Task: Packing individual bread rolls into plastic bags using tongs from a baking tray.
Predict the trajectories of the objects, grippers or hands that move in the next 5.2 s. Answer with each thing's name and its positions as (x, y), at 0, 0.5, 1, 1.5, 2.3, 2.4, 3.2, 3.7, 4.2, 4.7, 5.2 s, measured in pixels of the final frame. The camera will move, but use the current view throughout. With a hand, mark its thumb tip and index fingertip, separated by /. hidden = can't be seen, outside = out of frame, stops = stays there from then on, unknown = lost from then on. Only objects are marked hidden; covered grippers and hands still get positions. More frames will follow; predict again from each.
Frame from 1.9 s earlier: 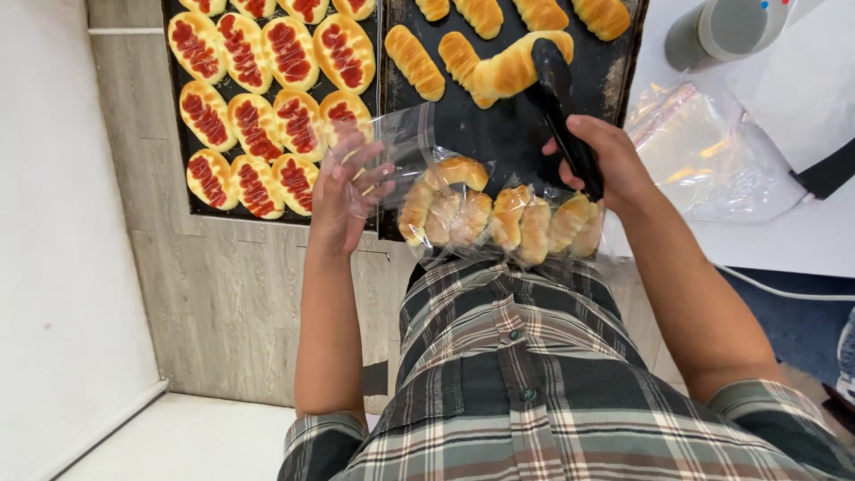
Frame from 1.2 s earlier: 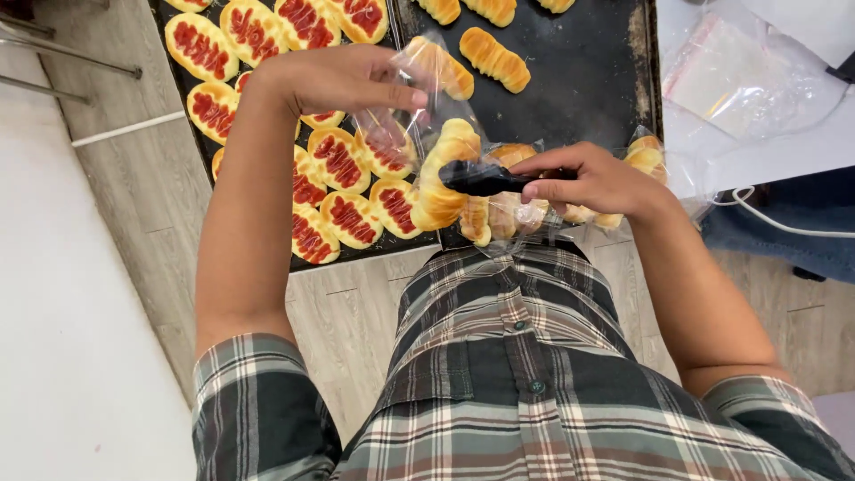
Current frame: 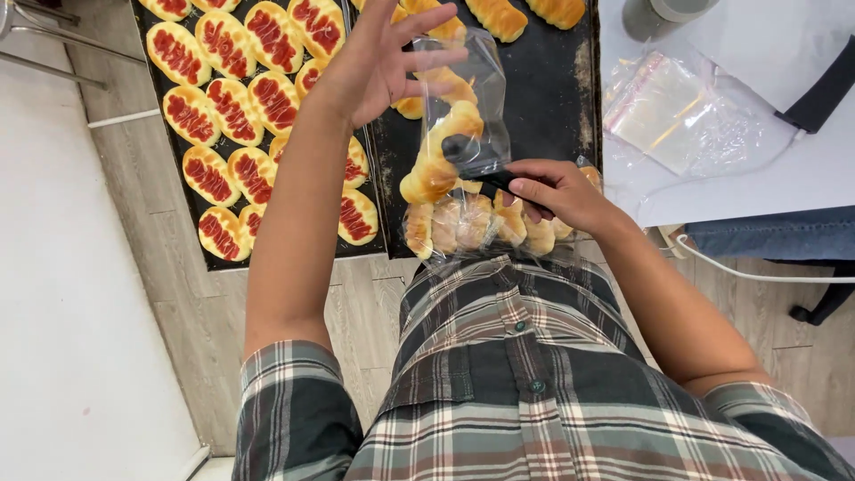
black tongs: (492, 168) (485, 167) (431, 190) (424, 202) (481, 183) (479, 184) (442, 169) (446, 164) (425, 175) (456, 211) (606, 169)
ridged golden bread roll: (442, 152) (438, 154) (402, 168) (386, 167) (438, 134) (443, 133) (428, 112) (436, 94) (418, 127) (364, 176) (427, 178)
clear plastic bag: (464, 104) (468, 111) (410, 137) (372, 131) (429, 118) (435, 117) (429, 117) (439, 121) (424, 140) (386, 180) (435, 183)
left hand: (390, 5)/outside (454, 120)/(433, 56) (392, 159)/(403, 123) (369, 148)/(364, 122) (416, 144)/(397, 91) (421, 147)/(402, 97) (391, 158)/(401, 131) (415, 190)/(417, 195) (384, 178)/(413, 164) (340, 156)/(350, 147) (422, 187)/(426, 161)
right hand: (513, 183)/(496, 183) (507, 182)/(499, 169) (452, 207)/(445, 188) (435, 224)/(434, 197) (496, 201)/(488, 180) (495, 201)/(491, 174) (454, 189)/(448, 175) (452, 183)/(448, 179) (435, 196)/(440, 197) (480, 224)/(481, 226) (620, 172)/(609, 164)

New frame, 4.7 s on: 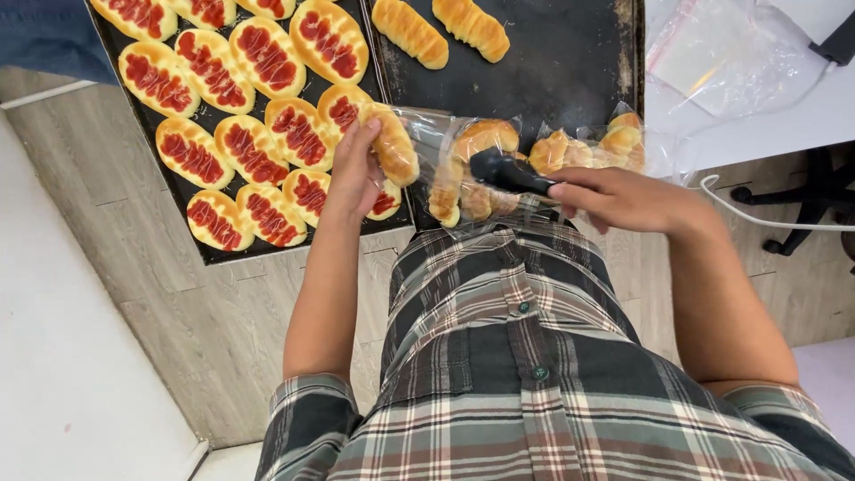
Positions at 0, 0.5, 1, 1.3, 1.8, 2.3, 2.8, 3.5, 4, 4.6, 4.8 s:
black tongs: (524, 176) (714, 115) (844, 30) outside (839, 6) (841, 117) (748, 117) (542, 184) (565, 186) (628, 139) (639, 142)
ridged golden bread roll: (391, 144) (456, 142) (457, 139) (454, 141) stops
clear plastic bag: (417, 147) (466, 147) (464, 145) (458, 147) (449, 150) stops
clear plastic bag: hidden hidden hidden hidden (773, 48) (752, 138) (597, 173) (451, 197) (538, 190) (623, 149) (616, 148)
left hand: (377, 121)/(381, 111) (462, 152)/(464, 122) (486, 140)/(480, 110) (586, 93)/(574, 68) (699, 99)/(705, 85) (716, 158)/(727, 83) (578, 173)/(552, 128) (401, 219)/(394, 200) (519, 208)/(529, 184) (629, 157)/(564, 92) (580, 133)/(581, 120)
right hand: (561, 189)/(547, 191) (740, 117)/(710, 110) (795, 47)/(819, 53) (785, 37)/(817, 36) (816, 49)/(828, 39) (817, 149)/(818, 123) (646, 175)/(669, 140) (558, 198)/(559, 178) (570, 196)/(575, 169) (662, 144)/(639, 141) (673, 151)/(639, 125)

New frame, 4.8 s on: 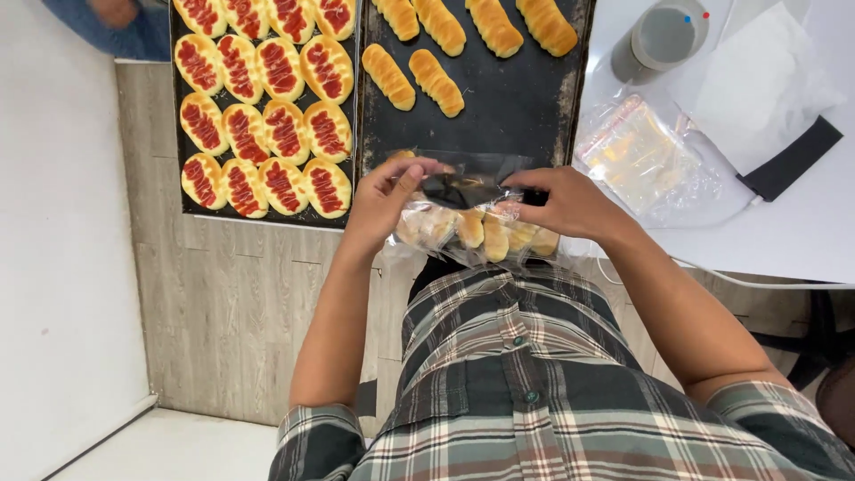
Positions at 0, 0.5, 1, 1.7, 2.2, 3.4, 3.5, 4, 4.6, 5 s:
black tongs: (488, 192) (477, 182) (464, 116) (384, 162) (462, 170) (344, 263) (331, 283) (379, 243) (456, 162) (452, 148)
ridged golden bread roll: (436, 83) (436, 83) (437, 82) (362, 141) (420, 143) (305, 221) (298, 239) (366, 193) (451, 115) (441, 109)
clear plastic bag: (461, 190) (366, 171) (263, 170) (289, 135) (383, 160) (241, 267) (236, 279) (328, 208) (411, 134) (425, 128)
left hand: (421, 165)/(435, 159) (342, 172)/(346, 154) (235, 157)/(260, 146) (266, 128)/(296, 115) (336, 147)/(344, 113) (236, 258)/(245, 225) (219, 262)/(230, 231) (201, 225)/(208, 194) (382, 206)/(387, 205) (442, 209)/(449, 212)
right hand: (501, 203)/(501, 182) (487, 195)/(491, 174) (455, 102)/(471, 119) (392, 175)/(392, 152) (474, 184)/(470, 162) (355, 275)/(353, 252) (341, 297)/(337, 267) (372, 262)/(371, 241) (474, 185)/(466, 176) (472, 169)/(464, 166)

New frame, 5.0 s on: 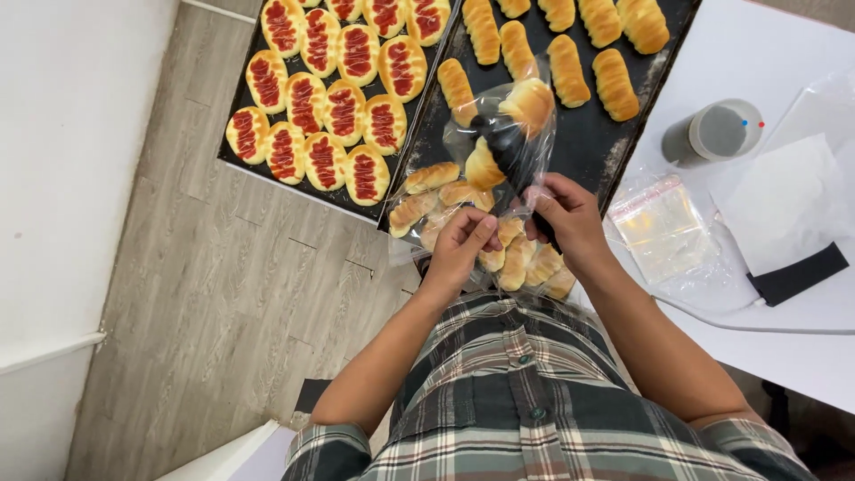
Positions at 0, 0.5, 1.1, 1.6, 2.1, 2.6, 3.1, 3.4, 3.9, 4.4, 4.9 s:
black tongs: (518, 167) (475, 133) (446, 116) (494, 184) (739, 200) (634, 208) (568, 141) (530, 147) (441, 130) (429, 147) (491, 144)
ridged golden bread roll: (509, 131) (471, 101) (450, 65) (439, 114) (553, 220) (534, 209) stops
clear plastic bag: (505, 140) (467, 113) (458, 90) (452, 132) (553, 224) (538, 210) stops
clear plastic bag: hidden hidden hidden hidden hidden (650, 209) (498, 150) (440, 105) (363, 71) (384, 63) (460, 98)
left hand: (491, 219)/(495, 225) (432, 142)/(431, 125) (420, 117)/(422, 106) (436, 89)/(439, 89) (563, 232)/(569, 222) (484, 158)/(496, 154) (448, 139)/(479, 124) (406, 104)/(416, 99) (371, 97)/(377, 93) (376, 93)/(393, 80) (439, 117)/(454, 103)
right hand: (531, 190)/(524, 186) (481, 166)/(479, 151) (438, 136)/(451, 125) (501, 185)/(508, 202) (709, 221)/(711, 242) (652, 220)/(657, 217) (493, 153)/(513, 158) (497, 168)/(491, 161) (421, 178)/(424, 171) (441, 164)/(433, 196) (505, 182)/(497, 209)

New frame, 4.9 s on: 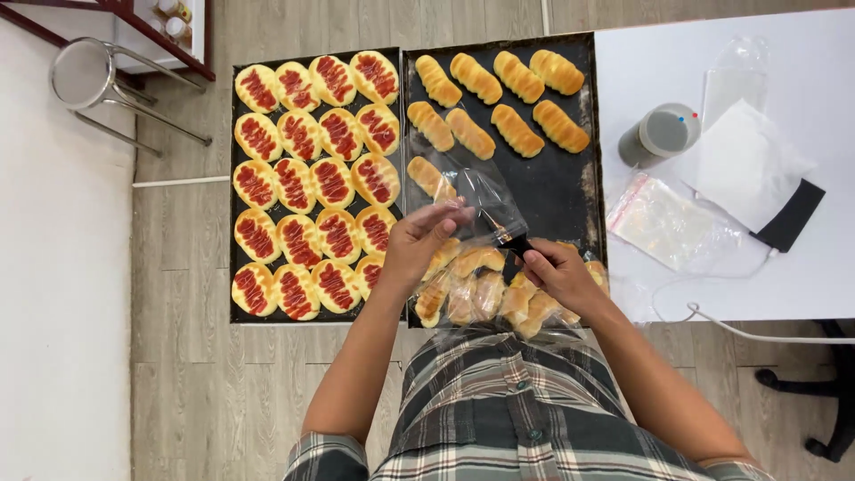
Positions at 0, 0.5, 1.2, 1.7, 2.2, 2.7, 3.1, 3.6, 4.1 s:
black tongs: (498, 220) (551, 218) (492, 244) (407, 254) (397, 237) (385, 232) (377, 233) (469, 226) (428, 218)
ridged golden bread roll: (432, 179) (432, 179) (432, 179) (432, 179) (432, 179) (432, 179) (432, 179) (432, 179) (399, 203)
clear plastic bag: (468, 200) (550, 210) (473, 235) (365, 224) (369, 218) (365, 216) (347, 215) (317, 202) (316, 228)
left hand: (458, 223)/(463, 205) (573, 274)/(549, 237) (459, 239)/(447, 221) (334, 215)/(346, 196) (350, 211)/(357, 185) (330, 234)/(352, 200) (339, 220)/(339, 197) (276, 213)/(300, 196) (274, 239)/(298, 216)
right hand: (525, 247)/(528, 273) (574, 232)/(582, 252) (506, 258)/(512, 281) (417, 267)/(418, 258) (411, 253)/(404, 253) (387, 251)/(391, 236) (389, 252)/(386, 234) (469, 224)/(474, 227) (427, 216)/(438, 228)

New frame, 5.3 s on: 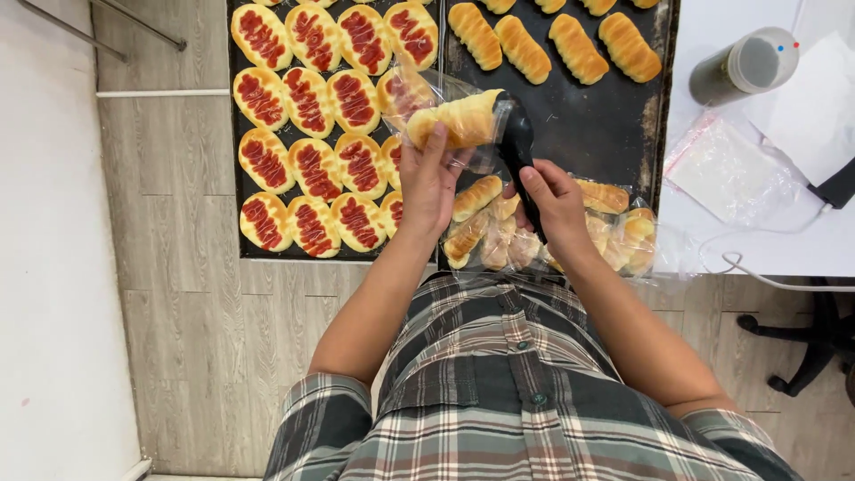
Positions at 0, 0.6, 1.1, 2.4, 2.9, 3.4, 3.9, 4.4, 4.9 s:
black tongs: (521, 160) (661, 168) (697, 178) (565, 234) (629, 201) (707, 161) (755, 151) (696, 149) (634, 160)
ridged golden bread roll: (457, 120) (581, 129) (624, 126) (515, 172) (478, 188) (608, 199) (636, 223) (583, 195) (527, 193)
clear plastic bag: (441, 118) (586, 123) (635, 124) (535, 203) (506, 206) (625, 207) (653, 235) (587, 203) (529, 198)
left hand: (437, 126)/(428, 111) (575, 135)/(534, 100) (629, 155)/(522, 111) (569, 277)/(573, 180) (478, 180)/(480, 165) (626, 214)/(613, 175) (655, 217)/(653, 207) (582, 213)/(568, 186) (508, 227)/(513, 184)
right hand: (526, 168)/(515, 169) (673, 197)/(669, 174) (695, 208)/(699, 180) (564, 265)/(574, 236) (643, 224)/(623, 207) (655, 205)/(684, 159) (709, 184)/(707, 130) (621, 181)/(655, 129) (568, 174)/(609, 134)

